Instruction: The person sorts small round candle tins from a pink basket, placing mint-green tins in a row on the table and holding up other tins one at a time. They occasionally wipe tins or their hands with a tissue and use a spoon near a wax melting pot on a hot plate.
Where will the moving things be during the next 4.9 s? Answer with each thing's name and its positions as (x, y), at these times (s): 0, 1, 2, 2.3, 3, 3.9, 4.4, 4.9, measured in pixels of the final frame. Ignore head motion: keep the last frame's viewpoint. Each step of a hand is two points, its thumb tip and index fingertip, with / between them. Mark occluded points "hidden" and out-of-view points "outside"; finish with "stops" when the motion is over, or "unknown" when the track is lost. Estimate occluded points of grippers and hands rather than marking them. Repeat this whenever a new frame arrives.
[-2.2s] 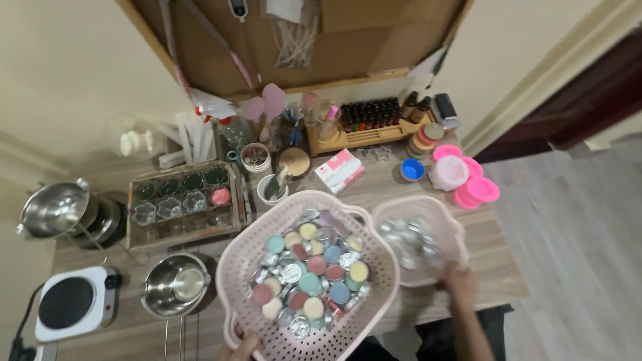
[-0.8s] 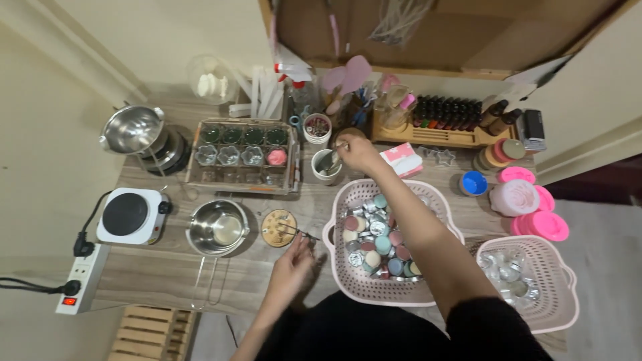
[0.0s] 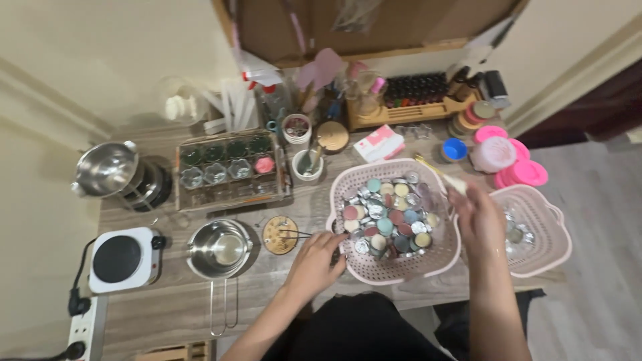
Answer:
gold spoon with white handle: (441, 175) (397, 222) hidden hidden (307, 243) (306, 240) (294, 235) (294, 234)
mint-green candle tin: (374, 186) (386, 185) (300, 265) (291, 259) stops
mint-green candle tin: hidden hidden (385, 231) (345, 244) (306, 267) stops
left hand: (341, 258)/(342, 236) (383, 188)/(372, 182) (296, 271)/(292, 263) (282, 276)/(276, 265) (255, 268)/(262, 261) (261, 227)/(267, 220) (259, 235)/(264, 227) (263, 238)/(269, 231)
right hand: (471, 190)/(463, 184) (396, 229)/(403, 215) (390, 227)/(393, 225) (349, 240)/(352, 236) (313, 257)/(311, 269) (317, 248)/(306, 271) (306, 253)/(300, 267) (307, 250)/(299, 266)

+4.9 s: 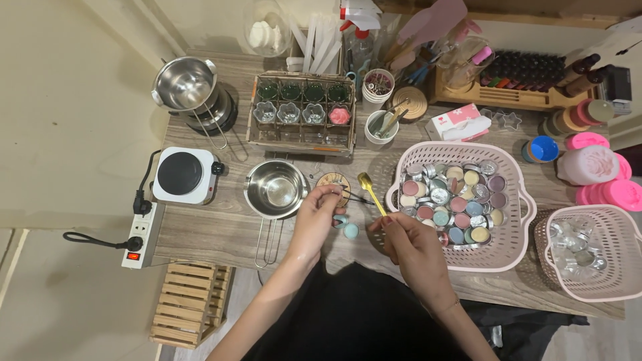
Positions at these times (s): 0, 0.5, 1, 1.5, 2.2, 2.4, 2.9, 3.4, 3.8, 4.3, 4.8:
gold spoon with white handle: (376, 201) (380, 200) (403, 211) (488, 206) (461, 184) (460, 183) (448, 177) (433, 169) (431, 161) (439, 154) (467, 122)
white tissue: hidden hidden hidden hidden hidden hidden hidden (472, 129) (470, 126) (485, 115) (517, 124)
pink and white tissue pack: (460, 123) (460, 123) (460, 123) (460, 123) (460, 123) (460, 123) (460, 123) (460, 123) (460, 123) (476, 134) (471, 128)
left hand: (336, 195)/(341, 190) (343, 204)/(345, 176) (357, 190)/(357, 173) (454, 219)/(463, 220) (460, 192)/(464, 193) (458, 193)/(461, 194) (448, 188)/(451, 186) (432, 179)/(436, 180) (431, 172)/(435, 174) (437, 166)/(443, 167) (464, 142)/(464, 140)
right hand: (388, 220)/(372, 233) (389, 222)/(375, 232) (412, 234)/(397, 238) (488, 229)/(473, 230) (497, 171)/(477, 159) (499, 160)/(474, 152) (499, 151)/(490, 149) (478, 131)/(474, 123) (476, 125)/(475, 120) (504, 105)/(506, 99) (537, 125)/(531, 120)

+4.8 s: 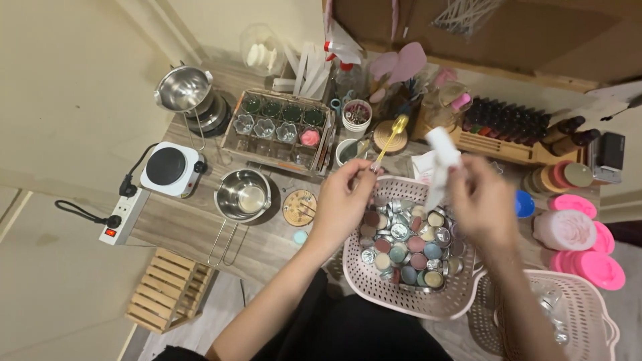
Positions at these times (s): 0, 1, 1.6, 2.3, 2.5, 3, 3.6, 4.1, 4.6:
gold spoon with white handle: (381, 155) (389, 174) (372, 217) (301, 257) (279, 234) (237, 218) (233, 224) (242, 216) (248, 242)
white tissue: (440, 165) (332, 248) (411, 195) (338, 250) (320, 232) (319, 201) (269, 210) (321, 208) (287, 234)
left hand: (374, 173)/(380, 172) (375, 194)/(383, 198) (353, 232)/(360, 228) (291, 260)/(294, 254) (268, 241)/(270, 238) (219, 226)/(227, 229) (226, 228)/(235, 229) (226, 226)/(234, 227) (243, 242)/(251, 238)
right hand: (455, 170)/(457, 164) (339, 279)/(331, 272) (430, 228)/(421, 205) (347, 252)/(346, 248) (325, 236)/(330, 234) (331, 202)/(329, 200) (274, 216)/(273, 205) (325, 218)/(325, 207) (296, 241)/(295, 234)

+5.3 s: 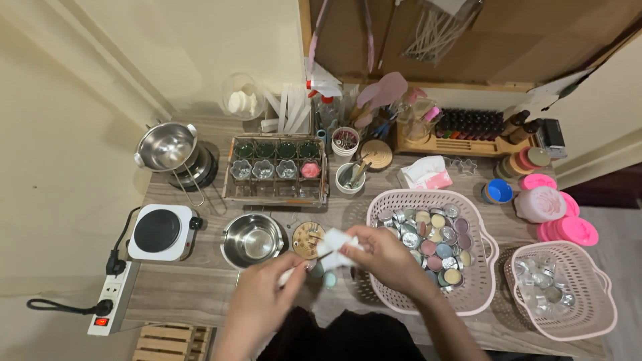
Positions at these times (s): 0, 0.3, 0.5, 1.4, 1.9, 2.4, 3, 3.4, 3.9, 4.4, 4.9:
gold spoon with white handle: (307, 265) (297, 271) (318, 245) (334, 235) (310, 170) (322, 161) (341, 168) (371, 185) (418, 196) (427, 215) (436, 216)
white tissue: (337, 249) (331, 271) (345, 224) (348, 207) (367, 206) (298, 260) (313, 269) (313, 292) outside outside outside
left hand: (304, 266)/(305, 262) (298, 274)/(300, 272) (312, 253)/(313, 251) (330, 236)/(333, 236) (305, 189)/(316, 197) (314, 180)/(327, 187) (331, 188)/(342, 197) (359, 202)/(367, 214) (405, 215)/(406, 223) (421, 239)/(417, 251) (433, 243)/(427, 254)
right hand: (342, 247)/(338, 249) (335, 271)/(333, 276) (349, 229)/(340, 228) (356, 210)/(340, 209) (371, 208)/(368, 209) (306, 271)/(291, 252) (327, 269)/(320, 254) (327, 295)/(319, 275) outside outside (499, 358)/(497, 352)

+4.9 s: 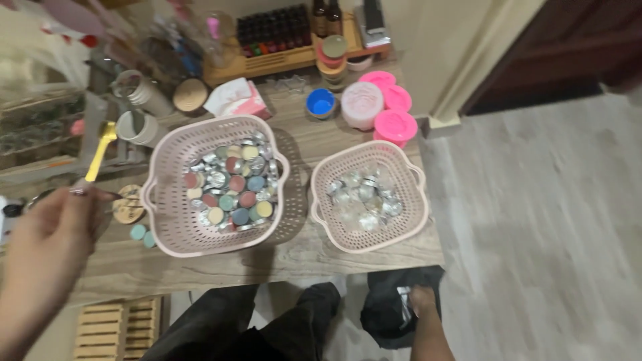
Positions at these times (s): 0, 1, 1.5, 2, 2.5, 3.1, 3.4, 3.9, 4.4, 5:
gold spoon with white handle: (98, 158) (211, 222) (258, 248) (252, 198) (240, 192) (221, 183) (183, 194) (251, 192) (240, 197) hidden
mint-green candle tin: hidden hidden (251, 196) (251, 196) (252, 199) (232, 193) (185, 212) (150, 263) (171, 250) (171, 250)
left hand: (80, 190)/(107, 203) (216, 223)/(223, 220) (225, 257)/(248, 274) (89, 253)/(97, 248) (48, 241)/(58, 234) (90, 235)/(103, 218) (115, 226)/(104, 188) (135, 264)/(128, 250) (120, 260)/(103, 240) (99, 231)/(95, 209)
right hand: (412, 286)/(413, 281) (430, 308)/(450, 310) (260, 259)/(251, 253) (236, 197)/(252, 196) (227, 208)/(241, 190) (208, 189)/(201, 203) (177, 200)/(163, 223) (236, 201)/(244, 206) (227, 203)/(246, 197) (223, 194)/(239, 172)

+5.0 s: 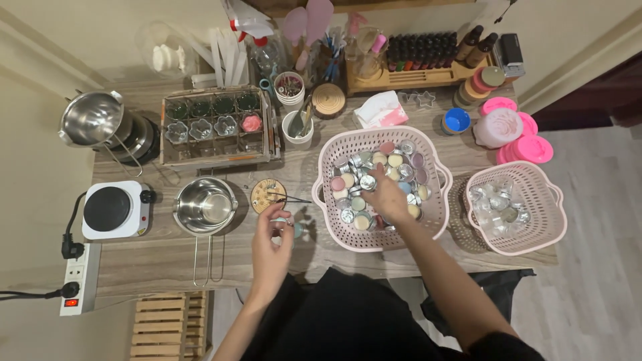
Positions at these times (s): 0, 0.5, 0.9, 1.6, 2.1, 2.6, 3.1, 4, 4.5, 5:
gold spoon with white handle: hidden hidden hidden hidden (329, 234) (293, 230) (390, 208) (363, 193) (362, 198) (443, 195)
mint-green candle tin: hidden hidden hidden (365, 187) (268, 245) (268, 236) (268, 236) (268, 236) (268, 236) hidden
mint-green candle tin: hidden hidden hidden (383, 156) (313, 240) (292, 237) hidden hidden hidden hidden
left hand: (291, 226)/(282, 204) (339, 201)/(339, 194) (360, 180)/(358, 171) (369, 186)/(359, 179) (258, 240)/(259, 237) (257, 251)/(249, 238) (294, 226)/(279, 196) (336, 199)/(339, 181) (343, 194)/(338, 167) (358, 191)/(349, 177)
right hand: (362, 192)/(372, 172) (380, 184)/(385, 177) (383, 187)/(380, 195) (387, 157)/(389, 158) (320, 231)/(321, 230) (300, 237)/(306, 234) (378, 210)/(381, 206) (363, 204)/(367, 191) (362, 224)/(375, 215) (433, 197)/(416, 201)

